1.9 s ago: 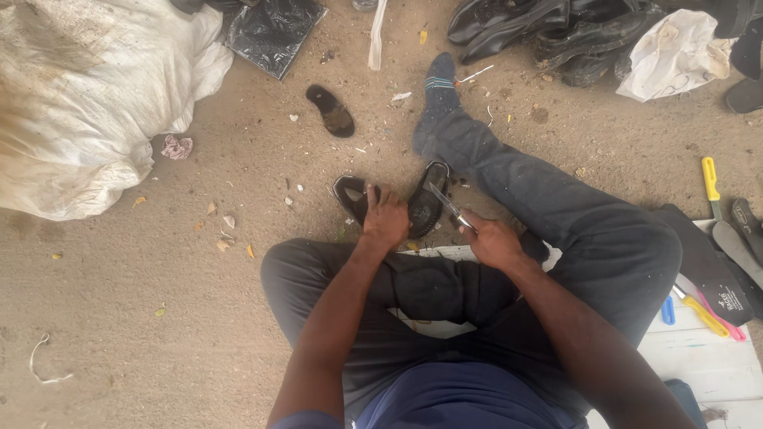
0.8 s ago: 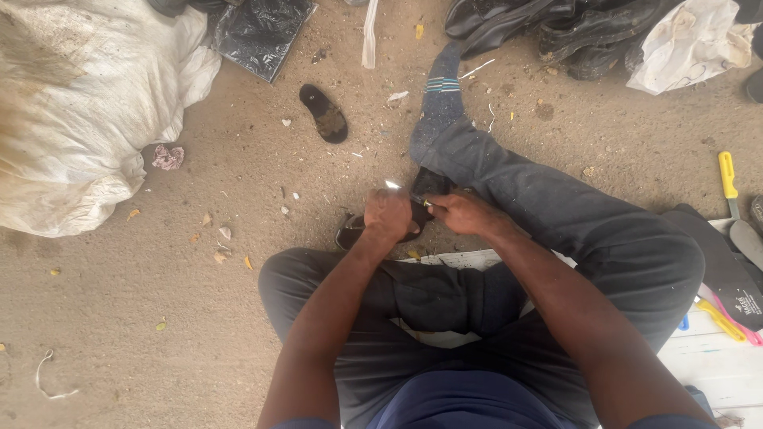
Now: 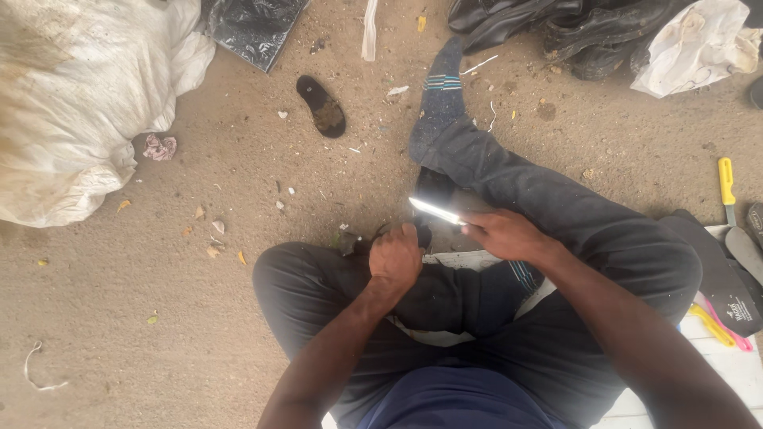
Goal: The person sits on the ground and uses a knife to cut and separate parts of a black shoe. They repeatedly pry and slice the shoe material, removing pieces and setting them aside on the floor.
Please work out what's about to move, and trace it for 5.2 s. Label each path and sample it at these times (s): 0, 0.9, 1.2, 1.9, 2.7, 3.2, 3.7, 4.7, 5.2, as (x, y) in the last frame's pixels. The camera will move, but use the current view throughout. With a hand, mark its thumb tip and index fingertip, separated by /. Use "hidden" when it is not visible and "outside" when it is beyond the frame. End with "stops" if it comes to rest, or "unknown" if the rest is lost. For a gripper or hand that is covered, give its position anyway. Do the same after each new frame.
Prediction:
knife with yellow and white handle: (444, 214) (441, 228) (440, 223) (459, 193) (448, 187) (548, 28) (418, 167) (427, 207) (413, 204)
cut black shoe upper: (372, 242) (332, 109) (333, 99) hidden hidden hidden hidden hidden hidden
black shoe sole: (433, 194) (433, 194) (433, 194) (433, 194) outside hidden hidden hidden hidden
black shoe with strap: (598, 29) (598, 29) (598, 29) (598, 29) (598, 29) (630, 18) (452, 123) (400, 167) (395, 168)
left hand: (422, 252)/(408, 238) (341, 115)/(315, 111) (339, 110)/(317, 104) (390, 139)/(384, 146) (71, 128)/(42, 116) (387, 200)/(379, 191) (374, 175)/(386, 173) (390, 201)/(381, 191) (391, 192)/(383, 188)
right hand: (465, 232)/(457, 216) (460, 252)/(457, 228) (457, 247)/(456, 222) (469, 217)/(470, 199) (458, 215)/(462, 188) (575, 57)/(572, 39) (451, 170)/(446, 162) (439, 231)/(443, 233) (426, 228)/(431, 214)

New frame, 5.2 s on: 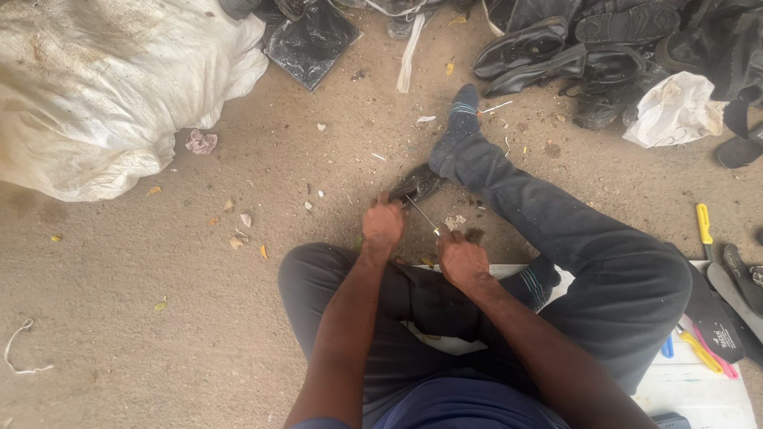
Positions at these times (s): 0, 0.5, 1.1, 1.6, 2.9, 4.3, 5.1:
knife with yellow and white handle: (429, 222) (424, 228) (413, 220) (408, 220) (438, 268) (457, 246) (456, 246)
black shoe with strap: (415, 188) (411, 191) (411, 193) (410, 194) (439, 215) (456, 215) (430, 213)
left hand: (406, 212)/(399, 209) (402, 213)/(395, 208) (400, 218)/(395, 212) (397, 217)/(393, 210) (439, 232)/(438, 235) (440, 220)/(443, 222) (442, 221)/(437, 216)
right hand: (440, 245)/(444, 233) (431, 248)/(435, 230) (422, 235)/(428, 234) (413, 230)/(410, 237) (433, 278)/(432, 280) (448, 258)/(445, 261) (461, 260)/(463, 253)

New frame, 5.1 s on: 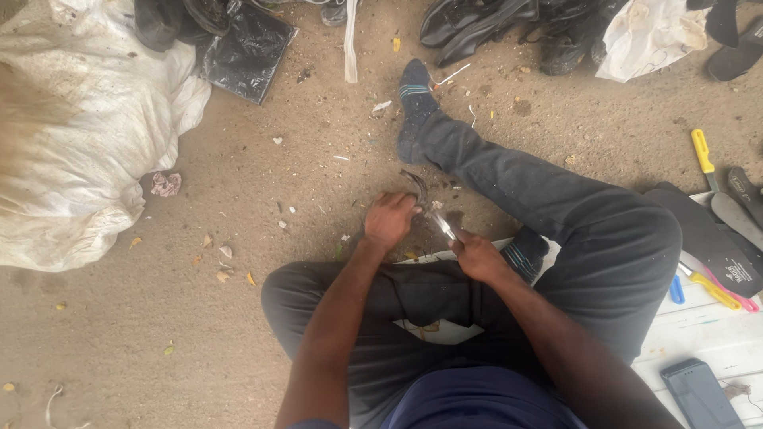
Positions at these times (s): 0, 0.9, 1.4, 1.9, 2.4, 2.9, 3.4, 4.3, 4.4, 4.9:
knife with yellow and white handle: (444, 226) (437, 224) (436, 208) (444, 221) (439, 231) (437, 232) (438, 230) (433, 209) (432, 206) (427, 203)
black shoe with strap: (405, 203) (396, 221) (393, 209) (396, 217) (395, 214) (397, 213) (390, 203) (398, 201) stops
left hand: (422, 205)/(417, 201) (421, 205)/(414, 201) (412, 182)/(406, 182) (421, 193)/(414, 188) (417, 192)/(411, 188) (415, 189)/(408, 186) (397, 171)/(393, 171) (407, 189)/(396, 190) (405, 186)/(397, 192) (404, 185)/(395, 186)
right hand: (451, 240)/(453, 232) (444, 236)/(444, 235) (442, 212)/(444, 215) (454, 238)/(455, 231) (445, 239)/(446, 231) (443, 246)/(448, 244) (447, 245)/(447, 232) (444, 224)/(441, 214) (446, 222)/(444, 212) (433, 211)/(433, 202)

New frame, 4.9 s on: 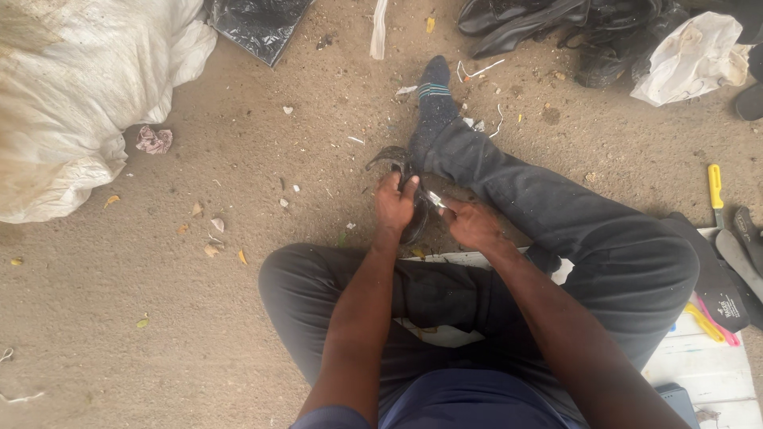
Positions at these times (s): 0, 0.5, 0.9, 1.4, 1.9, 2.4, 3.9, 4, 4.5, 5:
knife with yellow and white handle: (436, 200) (443, 219) (444, 236) (433, 253) (437, 250) (435, 247) (545, 175) (447, 206) (456, 218) (419, 175)
black shoe with strap: (408, 197) (408, 196) (409, 195) (407, 196) (412, 197) (409, 195) (396, 203) (394, 194) (395, 184) (392, 193)
left hand: (415, 178)/(405, 177) (414, 177)/(413, 180) (414, 174)/(410, 174) (408, 171)/(408, 172) (398, 169)/(397, 170) (383, 172)/(385, 173) (394, 201)/(385, 192) (388, 188)/(382, 186) (391, 166)/(386, 168) (384, 176)/(382, 174)
right hand: (442, 210)/(442, 199) (452, 232)/(452, 226) (454, 249)/(453, 243) (439, 270)/(446, 268) (438, 268)/(445, 258) (429, 253)/(437, 246) (555, 206)/(548, 212) (466, 236)/(462, 233) (471, 257)/(465, 245) (429, 193)/(428, 173)

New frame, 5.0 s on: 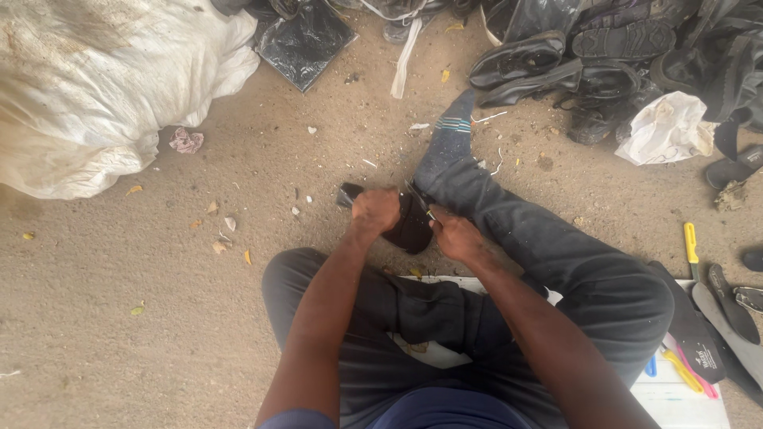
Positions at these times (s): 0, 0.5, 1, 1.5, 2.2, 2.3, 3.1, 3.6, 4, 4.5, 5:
knife with yellow and white handle: (423, 205) (419, 218) (422, 228) (410, 250) (431, 244) (427, 239) (449, 214) (439, 221) (468, 221) (501, 220) (506, 186)
black shoe with strap: (396, 219) (395, 226) (396, 230) (374, 239) (368, 207) (390, 206) (385, 218) (420, 248) hidden hidden hidden
black shoe sole with stitched rim: (429, 188) (429, 188) (429, 188) (429, 188) (429, 188) (429, 188) (429, 188) (429, 188) (425, 222) (404, 232) hidden
left hand: (391, 203)/(389, 201) (398, 210)/(391, 206) (397, 213)/(393, 209) (384, 217)/(378, 214) (378, 202)/(375, 183) (403, 218)/(403, 195) (368, 233)/(361, 217) (398, 270)/(391, 248) (401, 222)/(389, 225) (357, 240)/(355, 244) (333, 154)/(328, 140)
right hand: (431, 222)/(432, 204) (427, 234)/(428, 218) (432, 245)/(429, 229) (420, 266)/(415, 254) (444, 262)/(443, 250) (437, 258)/(436, 242) (450, 246)/(453, 234) (436, 262)/(450, 232) outside (490, 257)/(497, 253) (491, 212)/(497, 216)

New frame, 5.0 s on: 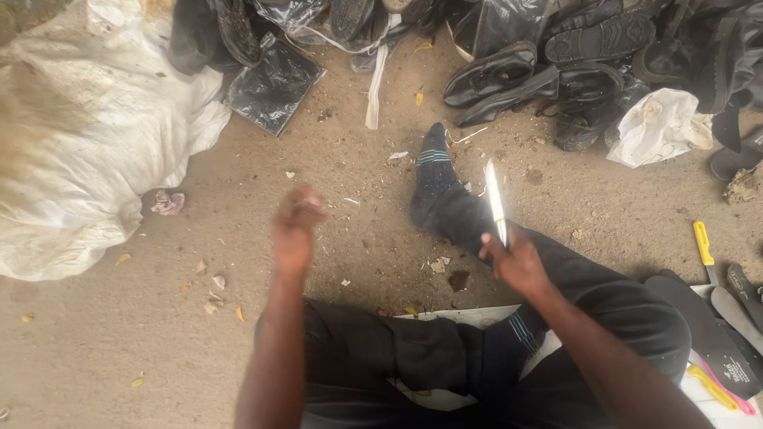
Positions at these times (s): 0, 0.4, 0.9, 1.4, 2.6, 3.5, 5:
knife with yellow and white handle: (496, 205) (535, 77) (384, 237) (455, 255) (424, 250) (414, 264) (398, 288)
glossy black slip-on shoe: (507, 98) (511, 106) (386, 204) (410, 258) (403, 228) (400, 228) (399, 244)
left hand: (310, 201)/(304, 186) (391, 232)/(380, 221) (327, 216)/(322, 213) (385, 248)/(381, 240) (403, 243)/(396, 239) (392, 240)/(385, 238) (392, 267)/(387, 266)
right hand: (484, 235)/(491, 237) (496, 100)/(516, 102) (418, 247)/(422, 241) (445, 285)/(462, 291) (433, 278)/(435, 261) (420, 283)/(422, 268) (400, 296)/(398, 287)

